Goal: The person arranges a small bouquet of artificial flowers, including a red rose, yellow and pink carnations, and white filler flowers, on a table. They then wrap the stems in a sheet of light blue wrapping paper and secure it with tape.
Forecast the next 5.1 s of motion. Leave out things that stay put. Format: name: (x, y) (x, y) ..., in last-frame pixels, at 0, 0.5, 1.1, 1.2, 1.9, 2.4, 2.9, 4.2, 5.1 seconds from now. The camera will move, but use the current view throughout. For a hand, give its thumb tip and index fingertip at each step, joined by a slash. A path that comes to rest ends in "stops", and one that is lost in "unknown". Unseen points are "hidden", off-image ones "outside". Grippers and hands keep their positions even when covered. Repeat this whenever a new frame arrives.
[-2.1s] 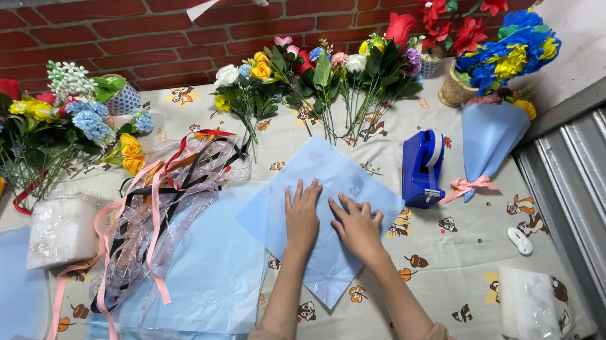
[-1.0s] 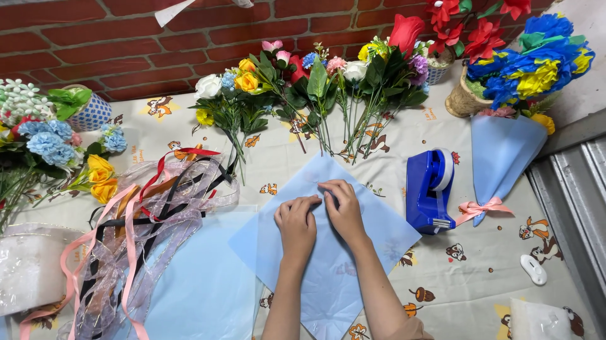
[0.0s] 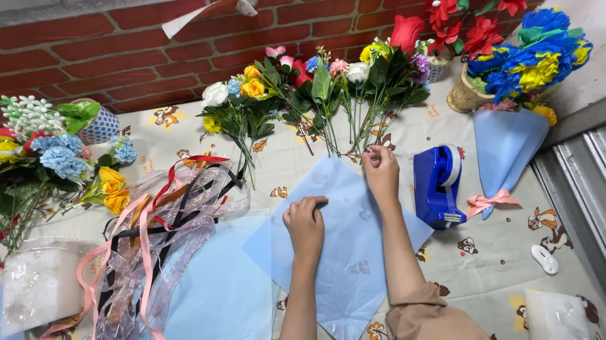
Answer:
red artificial rose: (402, 45) (409, 37) (293, 110) (307, 111) (383, 138) (403, 149) (345, 161) (357, 161) (360, 158)
left hand: (312, 211)/(328, 203) (313, 207)/(326, 202) (308, 197)/(311, 187) (310, 196)/(314, 189) (361, 215)/(366, 202) (366, 222)/(376, 212) (350, 210)/(360, 213) (361, 210)/(365, 222) (344, 206)/(349, 211)
right hand: (365, 155)/(370, 149) (368, 150)/(371, 150) (311, 224)/(310, 220) (310, 221)/(310, 218) (372, 171)/(356, 169) (394, 170)/(378, 169) (344, 188)/(334, 196) (358, 183)/(350, 189) (348, 189)/(344, 183)

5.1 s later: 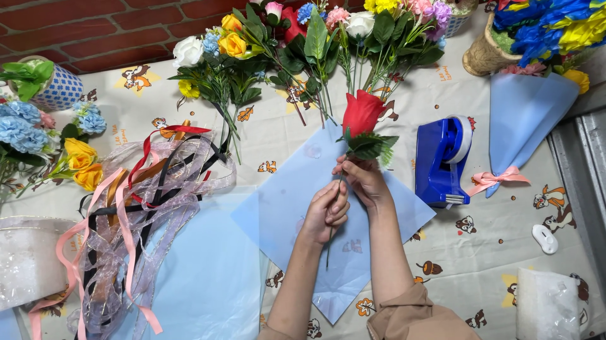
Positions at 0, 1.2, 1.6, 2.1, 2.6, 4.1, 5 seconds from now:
red artificial rose: (358, 130) (331, 134) (330, 135) (332, 133) (327, 132) (315, 135) (307, 135)
left hand: (338, 183)/(342, 189) (334, 180)/(339, 178) (337, 180)/(339, 178) (336, 178)/(342, 176) (333, 179)/(337, 176) (327, 176)/(332, 173) (322, 177)/(325, 175)
right hand: (343, 163)/(339, 156) (331, 160)/(328, 163) (328, 164)/(326, 163) (330, 158)/(323, 165) (330, 159)/(323, 163) (374, 141)/(362, 143) (382, 119)/(381, 114)

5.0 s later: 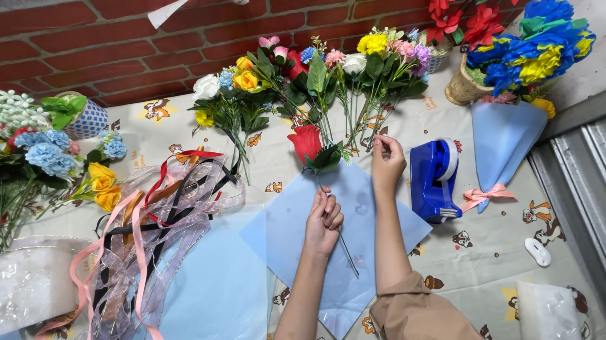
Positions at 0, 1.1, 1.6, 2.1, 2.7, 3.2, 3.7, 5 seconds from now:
red artificial rose: (311, 156) (314, 155) (314, 155) (313, 155) (288, 159) (230, 177) (230, 179) (306, 141)
yellow artificial carnation: (373, 51) (373, 51) (373, 51) (373, 51) (344, 59) (235, 161) (248, 162) (312, 149)
pink artificial carnation: (403, 51) (403, 51) (403, 51) (405, 52) (429, 81) (346, 104) (258, 135) (339, 150)
white artificial rose with thin stem: (354, 73) (354, 73) (354, 73) (354, 73) (310, 108) (272, 138) hidden (273, 136)
left hand: (325, 194)/(327, 192) (325, 193)/(329, 191) (326, 193)/(329, 190) (325, 193)/(329, 191) (314, 194)/(318, 193) (279, 184)/(277, 174) (285, 184)/(285, 177) (323, 190)/(331, 193)
right hand: (377, 141)/(376, 137) (375, 131)/(375, 123) (371, 130)/(378, 118) (382, 132)/(382, 122) (363, 146)/(364, 142) (317, 191)/(321, 187) (315, 199)/(310, 193) (326, 186)/(323, 182)

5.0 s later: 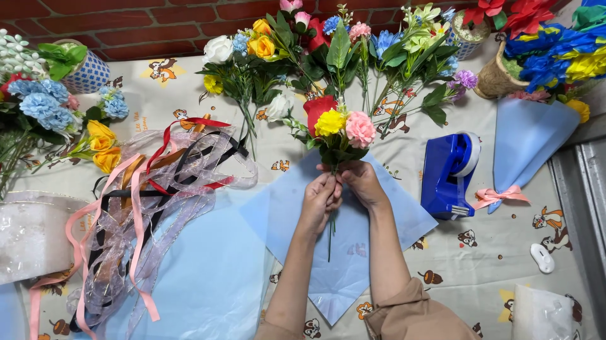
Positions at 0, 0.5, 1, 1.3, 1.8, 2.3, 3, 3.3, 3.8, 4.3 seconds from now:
red artificial rose: (322, 121) (326, 122) (333, 126) (326, 123) (330, 124) (337, 123) (334, 120) (341, 113) (346, 108) (347, 108)
yellow artificial carnation: (330, 130) (343, 129) (360, 131) (346, 128) (353, 127) (357, 124) (351, 123) (362, 114) (366, 110) (366, 111)
pink artificial carnation: (358, 134) (371, 131) (385, 132) (375, 128) (380, 127) (388, 126) (382, 123) (390, 117) (393, 113) (393, 112)
left hand: (335, 175)/(342, 178) (338, 175)/(349, 180) (341, 180)/(346, 181) (336, 177)/(342, 181) (340, 178)/(345, 182) (343, 178)/(349, 179) (348, 179)/(349, 177) (293, 162)/(294, 160) (246, 119)/(244, 117) (235, 109)/(236, 108)
right hand: (339, 171)/(335, 166) (337, 162)/(343, 168) (340, 161)/(344, 164) (334, 163)/(337, 164) (336, 165)/(341, 166) (345, 163)/(348, 165) (340, 161)/(344, 161) (348, 155)/(348, 153) (353, 152)/(349, 150) (353, 151)/(352, 150)

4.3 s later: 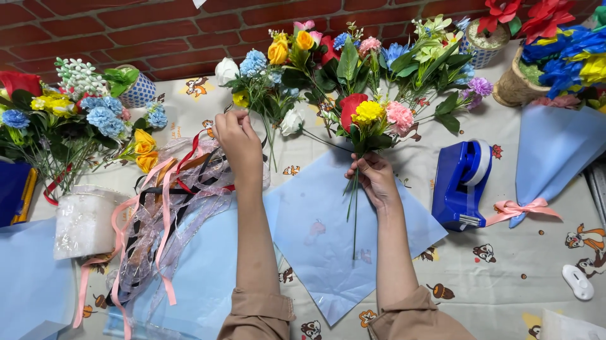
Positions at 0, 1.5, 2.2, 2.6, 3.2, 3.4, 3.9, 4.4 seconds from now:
red artificial rose: (353, 118) (365, 103) (294, 107) (280, 107) (303, 103) (311, 101) (325, 97) (358, 96)
yellow artificial carnation: (367, 120) (366, 113) (286, 121) (269, 122) (294, 119) (303, 119) (322, 118) (356, 110)
pink artificial carnation: (397, 121) (385, 123) (259, 125) (244, 126) (267, 122) (276, 120) (294, 117) (373, 117)
white artificial rose with thin stem: (298, 126) (298, 126) (307, 132) (312, 137) (416, 103) (405, 98) (378, 83) (378, 83)
white baby's breath filler sprig: (248, 90) (345, 111) (244, 109) (235, 113) (254, 109) (261, 106) (275, 111) (331, 111)
left hand: (245, 119)/(246, 118) (343, 180)/(344, 181) (300, 170)/(310, 175) (292, 168)/(301, 173) (306, 168)/(314, 175) (311, 168)/(319, 176) (320, 168)/(327, 176) (340, 168)/(348, 175)
right hand: (359, 159)/(359, 158) (346, 160)/(354, 155) (342, 159)/(342, 144) (341, 158)/(341, 157) (398, 150)/(406, 144) (399, 149)/(404, 144) (391, 148)/(389, 139) (333, 171)/(337, 156)

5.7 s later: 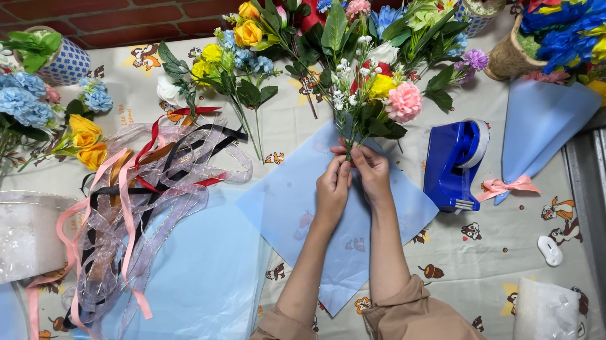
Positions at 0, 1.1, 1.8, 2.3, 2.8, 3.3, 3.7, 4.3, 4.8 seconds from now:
red artificial rose: (371, 77) (386, 77) (355, 72) (386, 78) (388, 76) (356, 86) (347, 84) (351, 84) (357, 86)
yellow artificial carnation: (380, 92) (381, 96) (354, 88) (380, 101) (379, 102) (387, 89) (377, 86) (381, 86) (384, 91)
pink artificial carnation: (401, 106) (404, 113) (379, 95) (352, 94) (349, 95) (417, 95) (406, 90) (408, 93) (409, 98)
white baby's breath filler sprig: (347, 87) (351, 93) (330, 92) (348, 65) (355, 62) (358, 98) (345, 96) (346, 95) (350, 96)
left hand: (346, 162)/(355, 160) (354, 169)/(353, 179) (351, 166)/(352, 173) (349, 162)/(359, 176) (351, 163)/(358, 176) (358, 166)/(366, 175) (354, 161)/(359, 170) (357, 165)/(360, 173) (360, 168)/(362, 177)
right hand: (352, 148)/(343, 142) (360, 155)/(351, 151) (350, 151)/(348, 152) (349, 152)/(353, 152) (352, 154)/(354, 153) (362, 150)/(355, 154) (357, 147)/(353, 146) (487, 177)/(485, 176) (468, 188)/(472, 192)

